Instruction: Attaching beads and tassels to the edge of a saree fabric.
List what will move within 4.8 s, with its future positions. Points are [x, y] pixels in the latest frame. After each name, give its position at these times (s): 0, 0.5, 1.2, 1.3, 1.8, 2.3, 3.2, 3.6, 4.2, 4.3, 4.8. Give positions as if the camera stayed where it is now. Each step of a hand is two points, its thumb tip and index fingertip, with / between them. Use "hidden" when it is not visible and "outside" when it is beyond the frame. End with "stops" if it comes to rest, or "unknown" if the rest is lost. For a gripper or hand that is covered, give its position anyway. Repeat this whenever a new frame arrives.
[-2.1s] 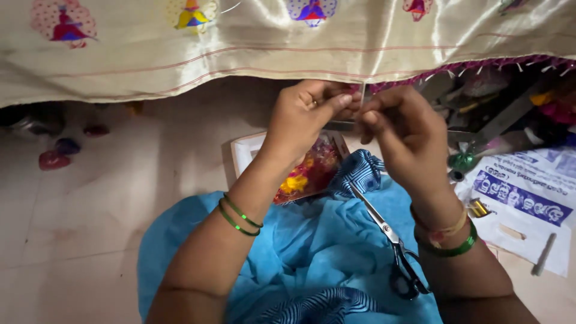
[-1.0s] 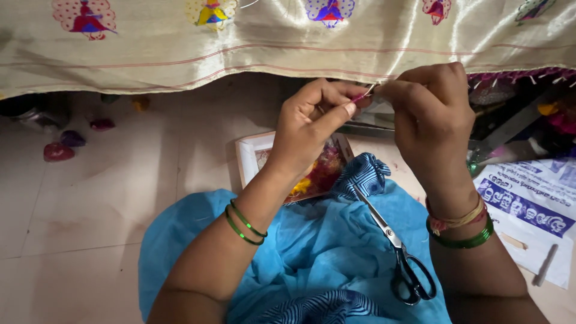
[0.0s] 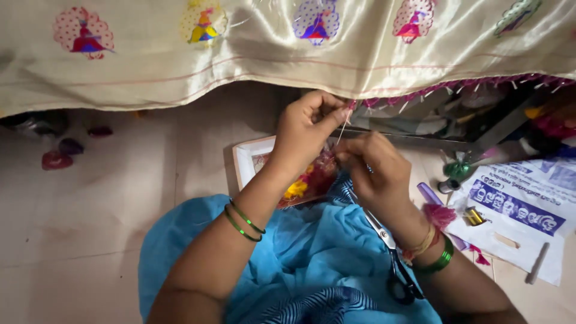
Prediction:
needle with short white thread: [341, 133] [346, 127] [354, 115] [356, 118] [352, 122] [358, 132] [347, 192] [342, 216] [343, 222] [342, 223] hidden
left hand: [346, 112]/[344, 109] [342, 130]/[342, 130] [349, 126]/[347, 126] [351, 131]/[349, 131] [344, 139]/[346, 136] [361, 97]/[363, 99] [317, 236]/[315, 234] [336, 216]/[337, 210] [340, 222]/[340, 217] [339, 225]/[336, 222] [260, 188]/[254, 186]
right hand: [345, 154]/[344, 149] [372, 130]/[369, 129] [361, 122]/[362, 119] [363, 120]/[363, 116] [361, 136]/[360, 131] [354, 152]/[351, 147] [384, 204]/[379, 194] [350, 222]/[350, 197] [349, 223]/[354, 206] [348, 224]/[353, 209] [472, 195]/[472, 186]

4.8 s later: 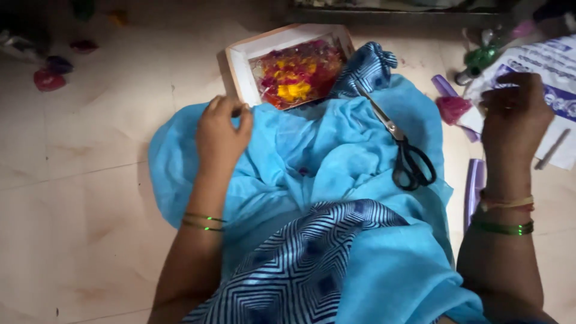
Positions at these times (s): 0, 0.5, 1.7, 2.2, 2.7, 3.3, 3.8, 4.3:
left hand: [246, 109]/[239, 107] [281, 113]/[262, 113] [265, 131]/[251, 135] [257, 137]/[245, 143] [263, 134]/[252, 141] [316, 90]/[312, 103] [334, 74]/[328, 85] [344, 35]/[343, 32]
right hand: [499, 97]/[501, 85] [387, 134]/[383, 116] [432, 109]/[440, 104] [290, 287]/[295, 268] unknown

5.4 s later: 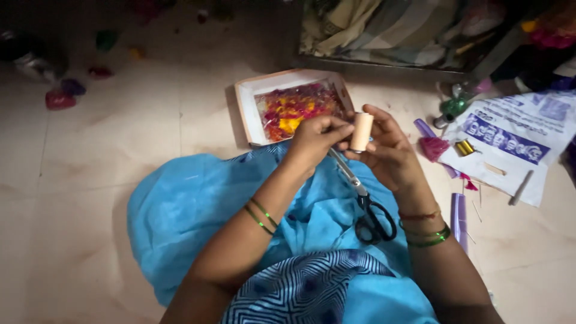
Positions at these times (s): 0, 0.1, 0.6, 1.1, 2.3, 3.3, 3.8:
cream thread spool: [362, 131] [361, 133] [395, 129] [389, 136] hidden hidden hidden
left hand: [354, 130]/[355, 131] [349, 128]/[351, 130] [264, 110]/[266, 112] [224, 165]/[226, 164] [115, 167]/[113, 165] [111, 155]/[117, 160] [123, 174]/[126, 181]
right hand: [370, 146]/[367, 106] [369, 146]/[365, 106] [405, 100]/[392, 93] [389, 120]/[389, 120] [147, 131]/[107, 96] [112, 154]/[94, 138] [328, 72]/[327, 43]

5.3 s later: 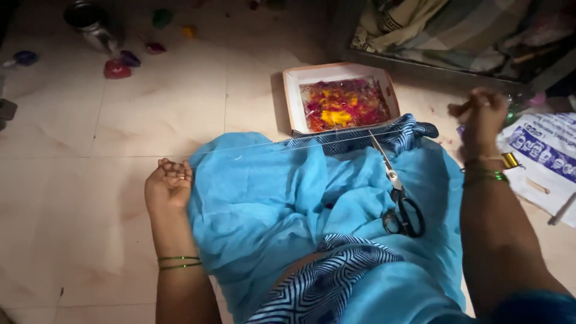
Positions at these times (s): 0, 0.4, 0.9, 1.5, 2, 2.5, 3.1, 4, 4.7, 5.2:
cream thread spool: [464, 114] [449, 118] [335, 131] [144, 153] hidden hidden [448, 152] [211, 130] hidden hidden
long white thread: [297, 144] [299, 145] [273, 140] [227, 168] [309, 159] [315, 166] [304, 159] [210, 162] [249, 159] [281, 152]
left hand: [162, 163]/[163, 162] [170, 168]/[167, 168] [156, 148]/[163, 150] [170, 156]/[177, 152] [191, 171]/[196, 172] [187, 168]/[192, 170] [190, 167]/[195, 169] [177, 155]/[188, 158] [170, 158]/[166, 186] [147, 162]/[155, 163]
right hand: [472, 89]/[474, 88] [458, 96]/[460, 96] [387, 98]/[378, 91] [135, 153]/[133, 152] [416, 107]/[414, 89] [461, 137]/[464, 128] [434, 146]/[431, 134] [181, 135]/[180, 142] [301, 98]/[290, 94] [474, 197]/[472, 195]

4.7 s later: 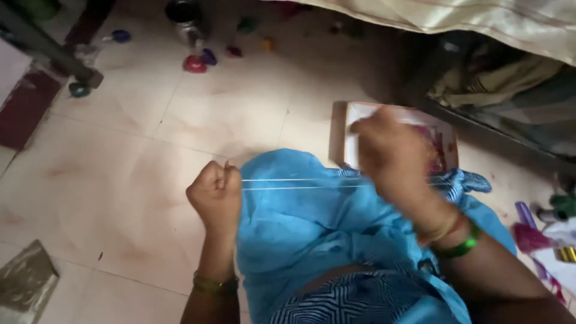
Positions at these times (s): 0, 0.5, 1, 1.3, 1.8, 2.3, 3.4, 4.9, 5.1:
black-handled scissors: [454, 250] [454, 250] [454, 250] [458, 244] [482, 270] [462, 249] [471, 292] stops
long white thread: [301, 184] [327, 178] [335, 164] [392, 170] [397, 171] [400, 168] [441, 240] [459, 231] [472, 229]
left hand: [230, 163]/[220, 188] [207, 159]/[213, 161] [235, 140]/[236, 141] [289, 134]/[289, 132] [377, 143]/[379, 147] [393, 150]/[396, 155] [434, 236]/[435, 234] [425, 220]/[416, 221] [443, 234]/[434, 233]
right hand: [368, 140]/[358, 135] [514, 275]/[513, 272] [487, 266]/[489, 256] [427, 269]/[442, 254] [476, 311]/[484, 296] [472, 302]/[465, 290] [473, 279]/[469, 251] [511, 261]/[511, 255] [503, 249]/[504, 234]

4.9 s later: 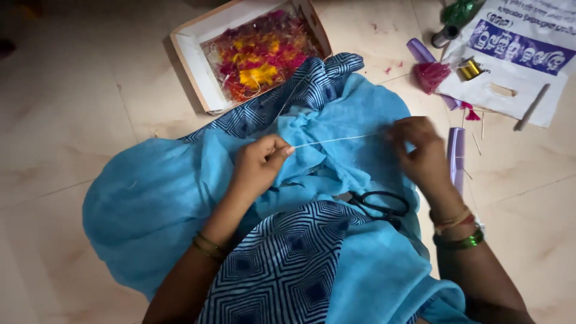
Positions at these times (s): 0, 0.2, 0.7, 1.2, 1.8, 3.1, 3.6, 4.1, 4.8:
long white thread: [333, 140] [337, 136] [338, 143] [359, 142] [377, 126] [312, 224] [387, 150] [382, 159] [381, 162]
left hand: [294, 150]/[289, 154] [311, 158]/[305, 160] [287, 152]/[282, 155] [333, 143]/[339, 134] [372, 130]/[370, 129] outside/[418, 317] [373, 159]/[377, 147] [368, 161]/[374, 152] [365, 165]/[372, 155]
right hand: [392, 141]/[388, 137] [373, 139]/[369, 124] [404, 138]/[400, 132] [412, 157]/[409, 144] [472, 274]/[462, 247] [468, 185]/[462, 191] [423, 178]/[423, 168] [387, 177]/[387, 165] [382, 179]/[381, 167]

